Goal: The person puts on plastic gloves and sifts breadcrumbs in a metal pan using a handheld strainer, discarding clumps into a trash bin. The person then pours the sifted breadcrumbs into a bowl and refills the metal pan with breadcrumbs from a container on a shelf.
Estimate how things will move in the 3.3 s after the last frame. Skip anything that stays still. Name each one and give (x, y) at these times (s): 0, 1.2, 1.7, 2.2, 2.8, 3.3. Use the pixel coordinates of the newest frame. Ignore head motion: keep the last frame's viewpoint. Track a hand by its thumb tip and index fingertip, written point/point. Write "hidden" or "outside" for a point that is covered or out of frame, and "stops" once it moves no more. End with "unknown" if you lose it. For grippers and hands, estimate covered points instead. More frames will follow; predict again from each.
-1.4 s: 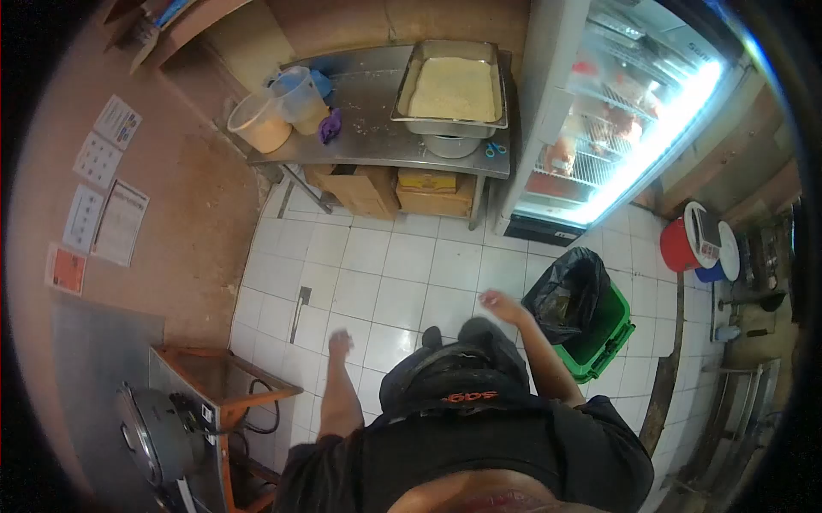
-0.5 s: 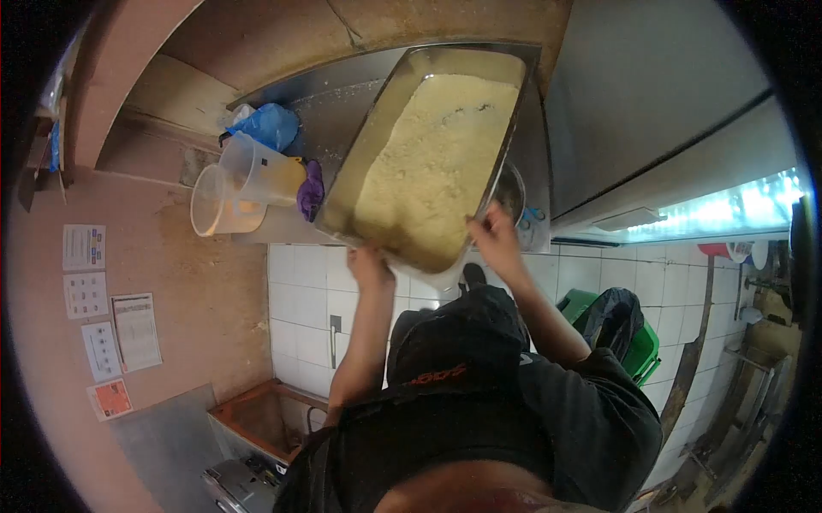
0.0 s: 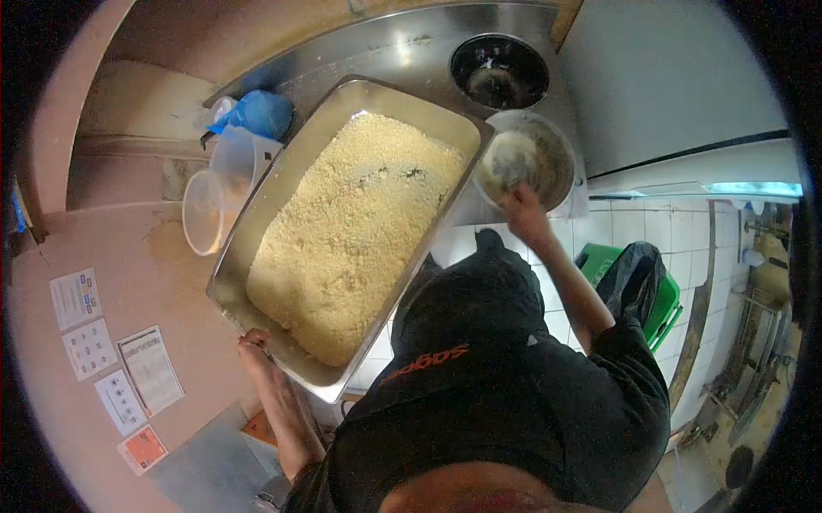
metal pan of breadcrumbs: (347, 233) (418, 213) (422, 209) (438, 201) stops
silver bowl with batter residue: (524, 163) (556, 165) (563, 151) stops
left hand: (257, 335)/(256, 329) (317, 226)/(315, 216) (318, 216)/(311, 202) (392, 243)/(404, 224) (363, 290)/(409, 224) (436, 290)/(478, 262)
right hand: (508, 213)/(504, 200) (515, 216)/(530, 212) (564, 191)/(569, 197) (338, 270)/(331, 239) (364, 178)/(343, 136) (373, 347)/(366, 321)

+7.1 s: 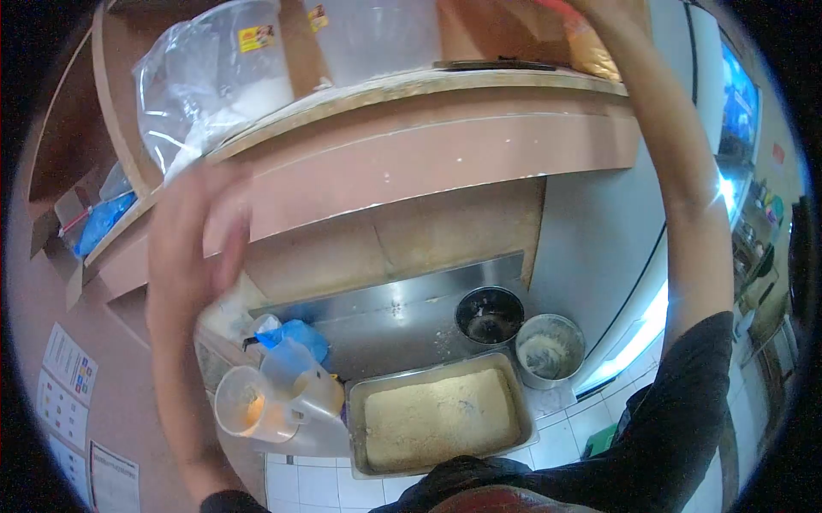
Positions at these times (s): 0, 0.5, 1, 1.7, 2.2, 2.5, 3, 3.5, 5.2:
wire strainer: hidden hidden hidden hidden (112, 418) (232, 403) (408, 407) (449, 431) (457, 418)
clear plastic tub: (372, 36) (372, 36) hidden hidden (267, 454) (354, 377) (393, 310) (398, 323) (398, 323)

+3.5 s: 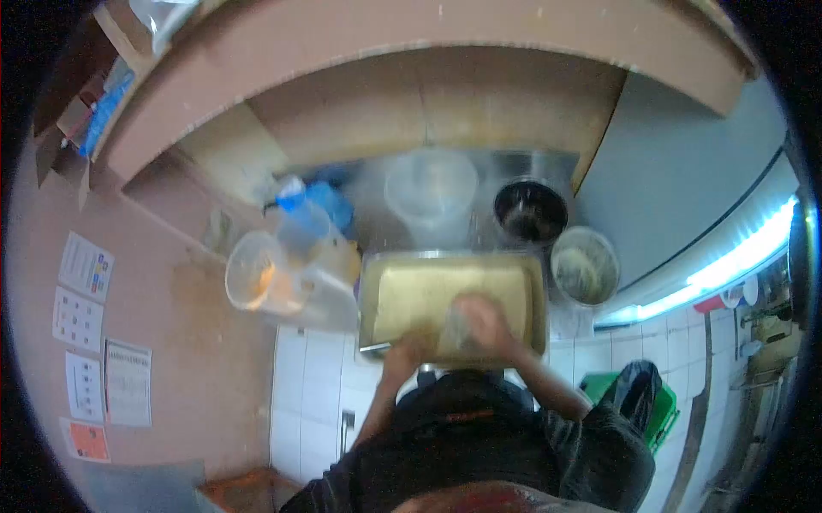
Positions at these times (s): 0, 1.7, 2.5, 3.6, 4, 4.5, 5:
wire strainer: (462, 330) (481, 316) stops
smartphone: hidden hidden (442, 345) (446, 368) (447, 373) (450, 368) (451, 361)

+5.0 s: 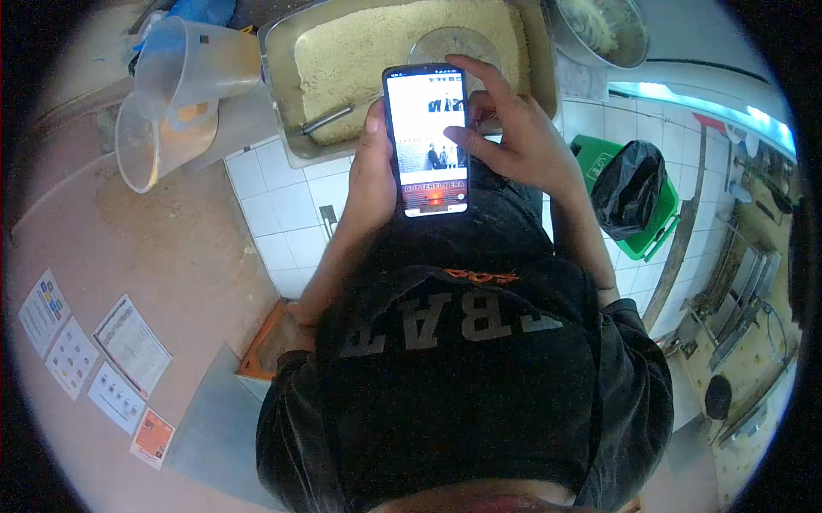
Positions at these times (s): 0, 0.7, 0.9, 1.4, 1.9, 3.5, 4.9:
smartphone: (428, 140) (424, 140) (424, 139) (430, 94) (418, 12) hidden hidden
left hand: (364, 112)/(402, 92) (361, 110)/(407, 94) (360, 111)/(402, 96) (415, 125)/(383, 83) (431, 103)/(331, 11) (417, 76)/(490, 63) (143, 26)/(139, 29)
right hand: (458, 132)/(457, 60) (454, 141)/(450, 59) (455, 144)/(450, 61) (503, 99)/(447, 68) (559, 184)/outside (460, 92)/(472, 44) (540, 218)/(543, 220)

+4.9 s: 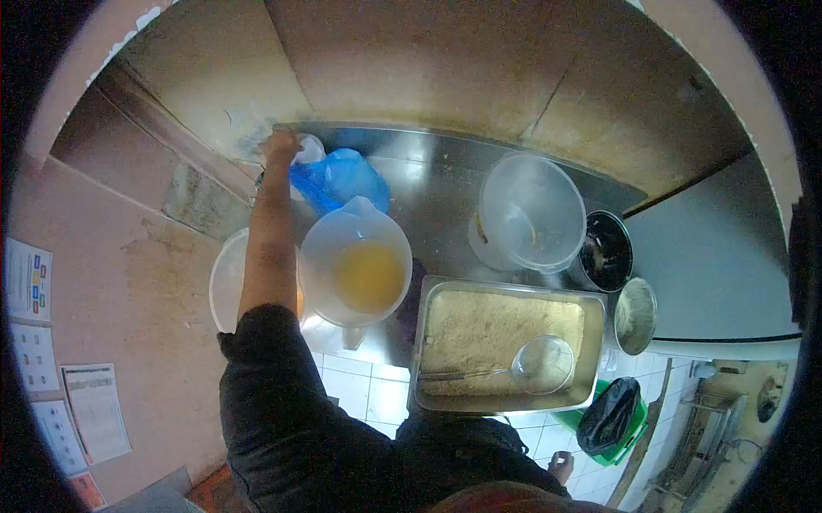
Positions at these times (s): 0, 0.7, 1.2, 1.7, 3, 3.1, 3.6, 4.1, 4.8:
left hand: (297, 143)/(290, 138) (325, 135)/(331, 134) (483, 393)/(480, 388) (538, 401)/(536, 391) (293, 140)/(291, 142) (300, 144)/(297, 148) (314, 183)/(316, 189) (552, 397)/(549, 391) (588, 388)/(585, 386)
right hand: (558, 454)/(559, 455) (579, 388)/(576, 386) (560, 360)/(559, 334) (566, 395)/(585, 355) (544, 408)/(554, 397) (543, 413)/(556, 402) (518, 393)/(554, 369) (545, 388)/(579, 351) (599, 394)/(601, 392)

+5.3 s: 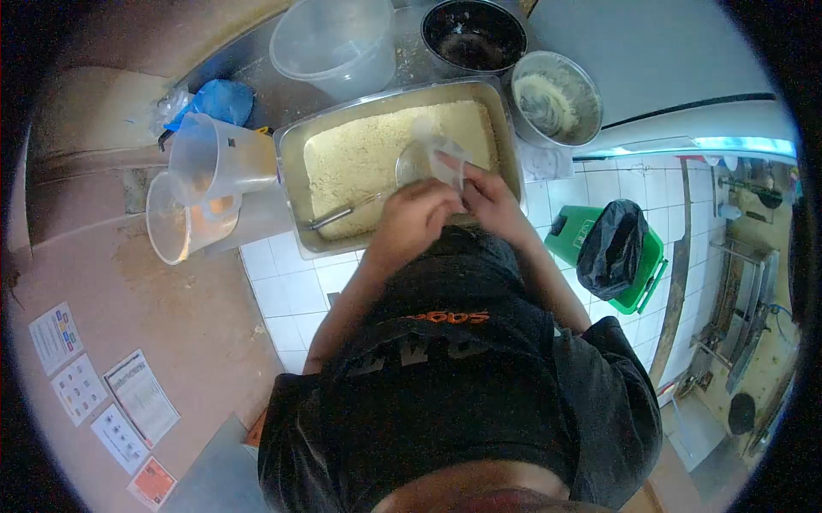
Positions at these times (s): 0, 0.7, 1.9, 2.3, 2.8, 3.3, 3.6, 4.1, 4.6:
wire strainer: (424, 168) (424, 168) (435, 174) (393, 161) (358, 154) (372, 184) (378, 186) (385, 183) (393, 187)
left hand: (451, 203)/(451, 199) (485, 264)/(481, 256) (355, 210)/(347, 199) (330, 234)/(319, 228) (327, 235)/(324, 245) stops
right hand: (455, 188)/(443, 167) (460, 161)/(455, 104) (474, 115)/(468, 105) (415, 143)/(408, 129) (379, 145)/(368, 137) (327, 155)/(317, 149) (320, 211)/(307, 205) (365, 160)/(345, 146) (320, 175)/(308, 167)

